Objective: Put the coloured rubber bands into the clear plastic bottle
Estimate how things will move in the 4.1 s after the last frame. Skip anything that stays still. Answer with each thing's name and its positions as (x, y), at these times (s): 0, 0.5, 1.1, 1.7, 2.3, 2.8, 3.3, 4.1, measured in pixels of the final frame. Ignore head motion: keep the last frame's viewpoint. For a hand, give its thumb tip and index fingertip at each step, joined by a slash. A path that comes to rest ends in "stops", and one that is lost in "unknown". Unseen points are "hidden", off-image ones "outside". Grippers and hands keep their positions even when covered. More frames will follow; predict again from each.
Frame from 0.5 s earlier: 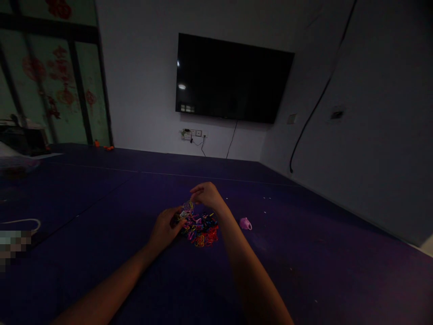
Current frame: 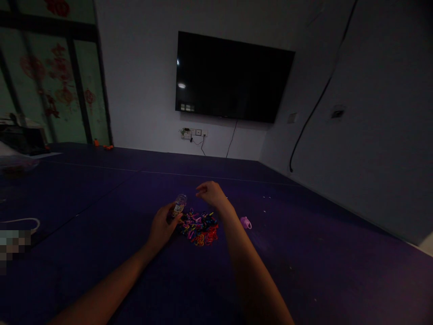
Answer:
clear plastic bottle: (178, 208) (177, 207) (178, 207) (181, 213) (183, 213) (182, 215) stops
small bunch of coloured rubber bands: hidden hidden (202, 217) (201, 197) (195, 196) (194, 198) (193, 203) (192, 207)
left hand: (180, 214)/(177, 204) (179, 213)/(175, 204) (180, 214)/(176, 205) (182, 218)/(181, 209) (185, 220)/(183, 211) (183, 218)/(182, 210) (186, 221)/(184, 212) (186, 222)/(185, 212)
right hand: (197, 200)/(195, 192) (212, 235)/(201, 219) (207, 223)/(203, 222) (198, 201)/(194, 197) (191, 200)/(188, 196) (190, 204)/(188, 201) (193, 206)/(192, 201) (194, 212)/(193, 209)

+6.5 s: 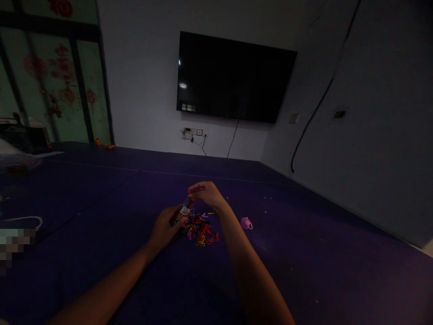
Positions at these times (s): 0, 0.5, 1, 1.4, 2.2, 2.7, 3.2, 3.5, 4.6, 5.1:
clear plastic bottle: (183, 211) (182, 210) (166, 202) (171, 202) (172, 202) (172, 202) (172, 202) (172, 202) (176, 206) (183, 212)
pile of coloured rubber bands: (200, 230) (200, 230) (200, 230) (200, 230) (192, 228) (183, 224) (185, 223) (185, 221) (186, 218) (200, 211)
left hand: (185, 217)/(184, 207) (183, 216)/(183, 206) (173, 206)/(170, 202) (176, 208)/(172, 202) (175, 207)/(173, 202) (175, 207)/(173, 202) (175, 207)/(173, 202) (176, 208)/(173, 202) (178, 211)/(175, 203) (181, 217)/(182, 208)
right hand: (188, 198)/(189, 192) (191, 188)/(193, 185) (195, 192)/(193, 191) (211, 209)/(206, 210) (182, 205)/(178, 207) (182, 250)/(181, 224) (195, 219)/(198, 207) (185, 222)/(197, 208) (191, 208)/(190, 216) (210, 193)/(206, 203)

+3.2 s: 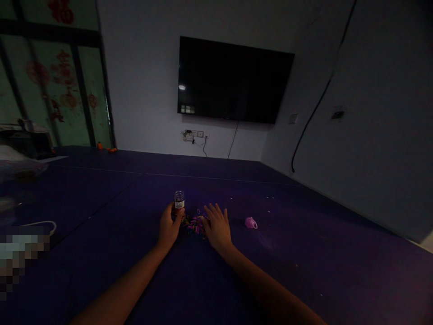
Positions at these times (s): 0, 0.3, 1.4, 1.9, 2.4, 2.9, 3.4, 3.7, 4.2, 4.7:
clear plastic bottle: (179, 204) (179, 204) (183, 207) (189, 214) (195, 221) (196, 224) (193, 220) stops
pile of coloured rubber bands: (196, 224) (195, 222) (195, 219) (208, 212) (211, 212) (214, 211) (213, 210) (212, 209) (208, 209) (206, 211)
left hand: (183, 209)/(180, 204) (183, 209)/(180, 204) (186, 212)/(182, 205) (188, 218)/(188, 210) (191, 226)/(194, 217) (193, 229)/(196, 219) (192, 226)/(193, 217) stops
right hand: (202, 219)/(204, 208) (192, 223)/(203, 209) (196, 209)/(196, 217) (214, 195)/(211, 204) unknown

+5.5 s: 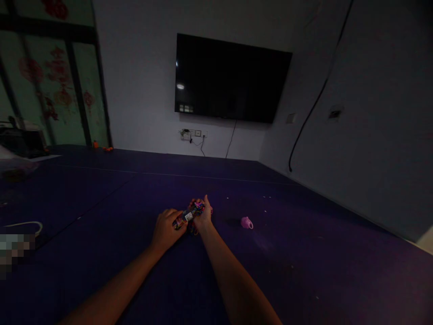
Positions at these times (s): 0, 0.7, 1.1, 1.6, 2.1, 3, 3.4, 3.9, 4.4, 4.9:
right hand: (205, 194)/(199, 204) (201, 193)/(197, 204) (197, 195)/(194, 204) (191, 201)/(193, 196) (197, 195)/(191, 200) (192, 199)/(188, 199) (194, 196)/(192, 196) (199, 197)/(191, 197) (191, 205)/(195, 191) (193, 199)/(194, 195)

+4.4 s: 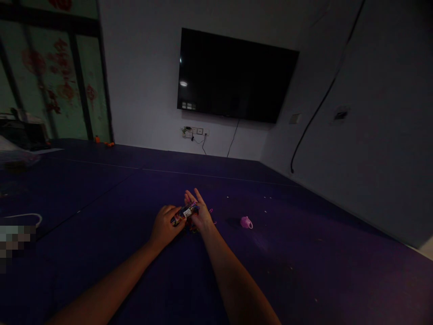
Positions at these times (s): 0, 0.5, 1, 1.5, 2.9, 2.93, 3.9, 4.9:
pile of coloured rubber bands: (194, 211) (193, 211) (194, 213) (192, 220) (194, 227) (194, 228) (195, 228) (191, 226)
left hand: (183, 218)/(184, 211) (183, 219)/(184, 212) (184, 221)/(187, 213) (182, 219)/(184, 214) (185, 225)/(188, 217) stops
right hand: (190, 203)/(195, 189) (193, 197)/(194, 192) (200, 192)/(193, 194) (189, 200)/(191, 190) (196, 192)/(185, 196) (196, 191)/(185, 196) (204, 192)/(198, 191) (207, 189)/(199, 190)

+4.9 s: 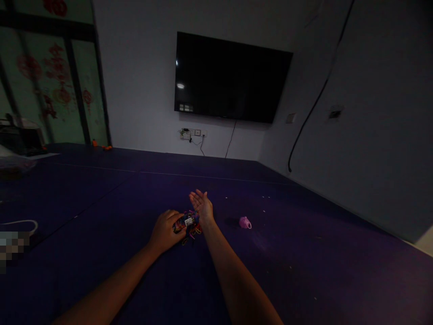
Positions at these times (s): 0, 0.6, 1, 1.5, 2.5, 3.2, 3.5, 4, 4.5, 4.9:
clear plastic bottle: (186, 222) (175, 208) (172, 207) (172, 209) (164, 200) (161, 199) (157, 198) (157, 199) (159, 198) (161, 199)
pile of coloured rubber bands: (194, 230) (194, 230) (194, 230) (194, 230) (194, 230) (186, 226) (183, 226) (178, 224) hidden hidden
left hand: (183, 227)/(187, 218) (177, 212)/(174, 204) (174, 211)/(172, 205) (176, 211)/(174, 204) (166, 205)/(162, 200) (162, 205)/(158, 198) (161, 204)/(156, 199) (160, 204)/(156, 199) (162, 205)/(158, 199) (165, 204)/(160, 199)
right hand: (205, 190)/(197, 191) (188, 168)/(172, 172) (177, 175)/(176, 193) (171, 184)/(171, 188) (202, 201)/(202, 202) (188, 203)/(184, 203) (179, 207)/(173, 211) (172, 232)/(173, 221) (176, 227)/(173, 220) (180, 219)/(182, 209)

